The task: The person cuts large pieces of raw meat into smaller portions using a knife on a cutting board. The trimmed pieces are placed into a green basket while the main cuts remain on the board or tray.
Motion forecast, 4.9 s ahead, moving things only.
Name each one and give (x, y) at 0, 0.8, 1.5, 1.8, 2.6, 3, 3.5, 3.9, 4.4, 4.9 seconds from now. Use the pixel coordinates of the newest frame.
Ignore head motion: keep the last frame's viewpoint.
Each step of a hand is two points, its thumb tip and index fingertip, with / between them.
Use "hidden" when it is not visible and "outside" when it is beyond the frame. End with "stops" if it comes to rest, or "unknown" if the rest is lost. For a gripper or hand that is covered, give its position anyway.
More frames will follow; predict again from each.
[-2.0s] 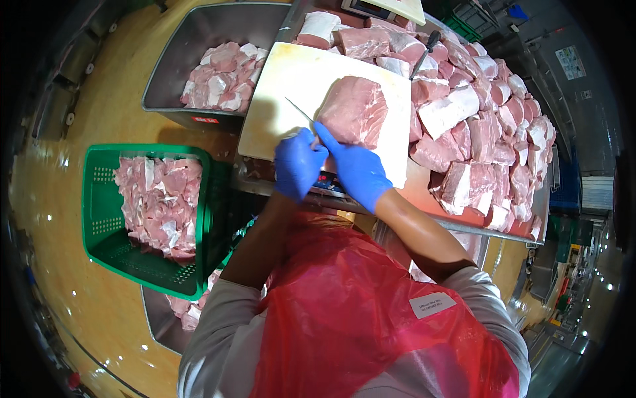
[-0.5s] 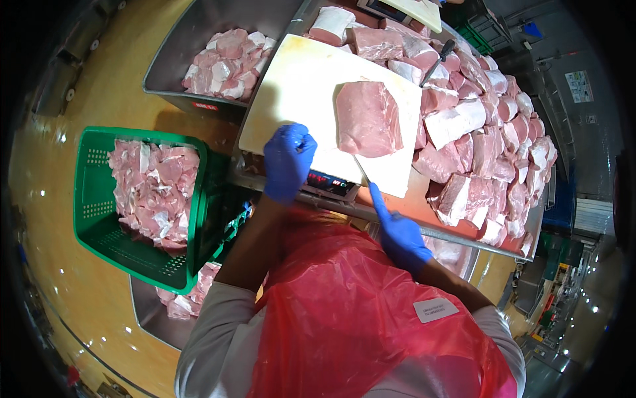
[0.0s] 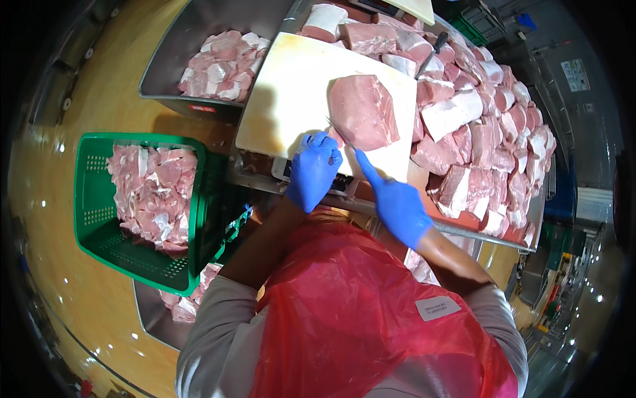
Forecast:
large knife with black handle: (354, 148) (435, 163) (368, 148) (362, 153) (407, 186) (336, 145) (413, 188) (429, 133) (417, 135) (402, 111)
chunk of raw pork loin: (363, 111) (363, 111) (346, 116) (349, 113) (349, 113) (349, 113) (349, 113) (349, 113) (349, 113) (309, 98)
small pork trimming: hidden hidden hidden hidden (310, 138) (324, 148) hidden hidden hidden hidden
left hand: (333, 149)/(332, 147) (131, 192)/(123, 181) (314, 90)/(319, 73) (329, 150)/(327, 139) (315, 146)/(311, 139) (323, 152)/(321, 143) (169, 169)/(152, 160) (237, 95)/(237, 70) (304, 99)/(302, 88) (310, 106)/(301, 84)
right hand: (378, 189)/(362, 148) (428, 175)/(427, 172) (365, 156)/(360, 161) (371, 174)/(373, 165) (416, 201)/(417, 194) (358, 169)/(355, 158) (418, 201)/(418, 194) (420, 143)/(416, 148) (411, 138)/(404, 141) (403, 122)/(390, 104)

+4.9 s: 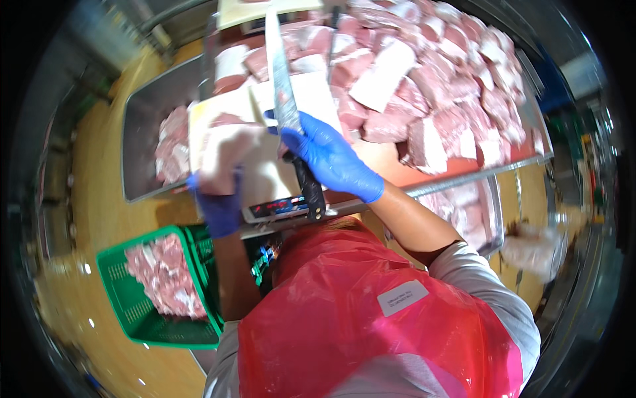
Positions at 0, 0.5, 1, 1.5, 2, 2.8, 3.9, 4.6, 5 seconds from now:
large knife with black handle: (289, 121) (457, 179) (445, 165) (410, 120) (339, 122) (263, 175) (256, 185) (273, 150) (336, 125)
pork loin chunk with white fat cap: (437, 140) (437, 140) (432, 146) (273, 87) (245, 161) (245, 161) (245, 161) (248, 161) (272, 148)
thin strip of pork: hidden hidden hidden hidden hidden (247, 181) (224, 190) hidden hidden
left hand: (227, 161)/(217, 145) (401, 105)/(396, 101) (424, 146)/(420, 124) (273, 103)/(273, 68) (198, 191)/(185, 175) (248, 187)/(237, 175) (221, 200)/(216, 198) (231, 148)/(231, 132) (258, 192)/(249, 181)
right hand: (289, 133)/(280, 122) (453, 176)/(447, 174) (444, 163)/(437, 163) (411, 121)/(399, 126) (334, 132)/(331, 136) (292, 194)/(271, 166) (299, 210)/(263, 182) (275, 161)/(278, 119) (335, 142)/(332, 100)

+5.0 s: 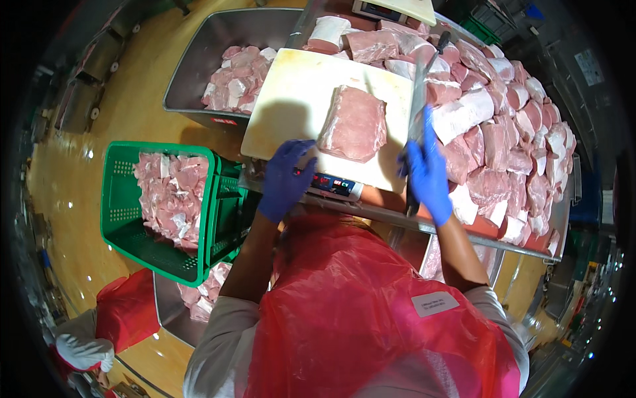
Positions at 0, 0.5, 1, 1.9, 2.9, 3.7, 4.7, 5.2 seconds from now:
large knife with black handle: (415, 134) (328, 142) (329, 144) (375, 135) (332, 149) (314, 123) (426, 145) (361, 74)
pork loin chunk with white fat cap: (353, 123) (353, 123) (353, 123) (350, 122) (350, 127) (350, 127) (350, 127) (266, 56)
small pork trimming: hidden hidden hidden hidden (324, 123) (302, 156) hidden hidden
left hand: (313, 156)/(311, 142) (320, 148)/(318, 145) (307, 152)/(304, 149) (340, 95)/(348, 84) (319, 123)/(318, 122) (311, 157)/(309, 149) (297, 118)/(303, 100) (288, 70)/(281, 51)
right hand: (407, 149)/(423, 112) (354, 192)/(340, 146) (359, 189)/(338, 147) (369, 145)/(388, 111) (340, 190)/(339, 145) (325, 168)/(323, 123) (426, 136)/(413, 137) (363, 108)/(356, 105)

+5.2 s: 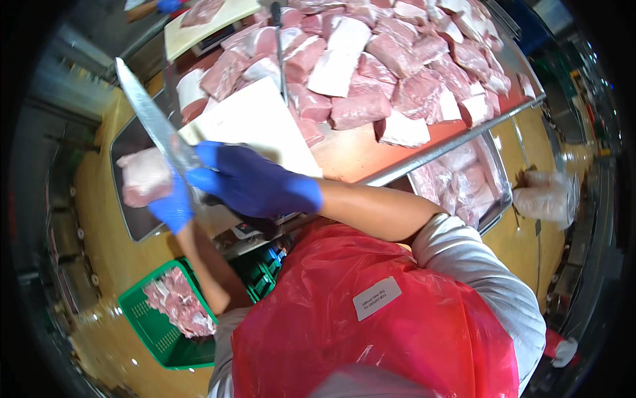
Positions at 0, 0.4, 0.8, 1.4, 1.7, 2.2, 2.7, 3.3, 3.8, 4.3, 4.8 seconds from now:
large knife with black handle: (181, 154) (416, 150) (446, 180) (405, 126) (353, 116) (261, 147) (208, 199) (196, 207) (300, 194) (245, 117) (226, 189)
long piece of raw pork loin: (360, 109) (360, 109) (365, 96) (236, 97) (215, 177) (214, 180) (214, 180) (214, 180) (214, 180) (219, 164) (219, 166)
thin pork trimming: hidden hidden hidden hidden hidden hidden (216, 203) (223, 223) (167, 283) hidden hidden
left hand: (172, 165)/(157, 155) (356, 109)/(353, 80) (374, 108)/(374, 88) (228, 95)/(216, 75) (257, 168)/(244, 148) (213, 207)/(204, 205) (223, 205)/(219, 209) (224, 222)/(215, 218) (175, 277)/(168, 277) (214, 198)/(206, 190) (238, 202)/(230, 201)
right hand: (201, 178)/(203, 174) (411, 155)/(399, 156) (443, 179)/(433, 176) (401, 130)/(389, 133) (351, 120)/(341, 125) (266, 165)/(268, 162) (250, 208)/(209, 193) (244, 216)/(198, 205) (335, 204)/(297, 189) (238, 125)/(236, 86) (268, 194)/(229, 186)

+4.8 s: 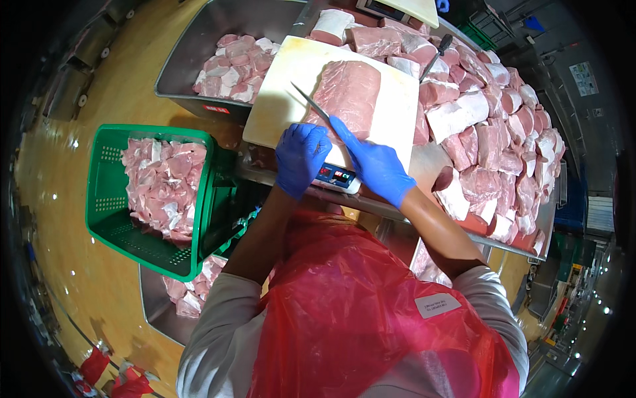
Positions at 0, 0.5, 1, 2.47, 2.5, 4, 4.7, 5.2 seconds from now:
large knife with black handle: (330, 121) (423, 145) (386, 164) (277, 121) (277, 125) (286, 109) (306, 138) (399, 162)
long piece of raw pork loin: (345, 100) (362, 108) (325, 99) stops
thin slice of pork: hidden hidden (308, 131) (254, 137) (252, 137) hidden hidden hidden
round slice of pork: hidden hidden hidden hidden hidden (291, 140) (268, 150) hidden
left hand: (323, 140)/(323, 133) (339, 142)/(334, 125) (316, 133)/(309, 123) (244, 142)/(241, 134) (235, 143)/(233, 135) (298, 139)/(291, 141) (254, 148)/(251, 145) (162, 152)/(148, 143)
right hand: (357, 158)/(339, 122) (429, 176)/(423, 139) (400, 197)/(391, 159) (295, 162)/(279, 116) (309, 171)/(290, 128) (326, 155)/(298, 113) (348, 177)/(318, 142) (414, 192)/(405, 159)

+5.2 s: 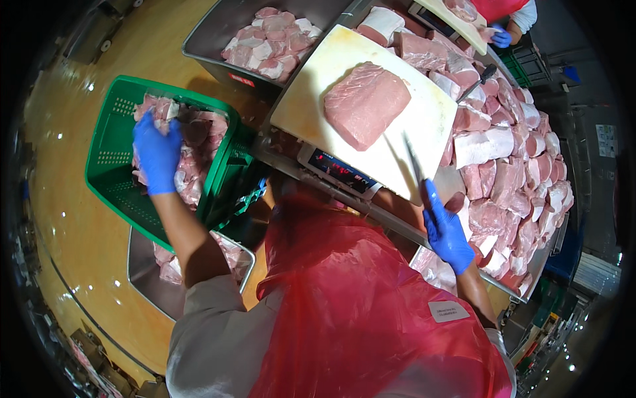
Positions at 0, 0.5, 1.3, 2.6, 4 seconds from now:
large knife with black handle: (421, 181) (424, 161) (395, 105) (398, 211) (395, 126)
long piece of raw pork loin: (366, 104) (399, 124) (414, 133) (414, 133) (392, 109)
thin strip of pork: hidden hidden (378, 124) (345, 121) hidden
left hand: (179, 117)/(165, 105) (374, 143)/(369, 139) (376, 127)/(376, 119) (347, 135)/(344, 129) (365, 137)/(366, 124)
right hand: (428, 214)/(429, 180) (417, 165)/(442, 143) (389, 153)/(404, 109) (405, 248)/(402, 208) (395, 146)/(408, 112)

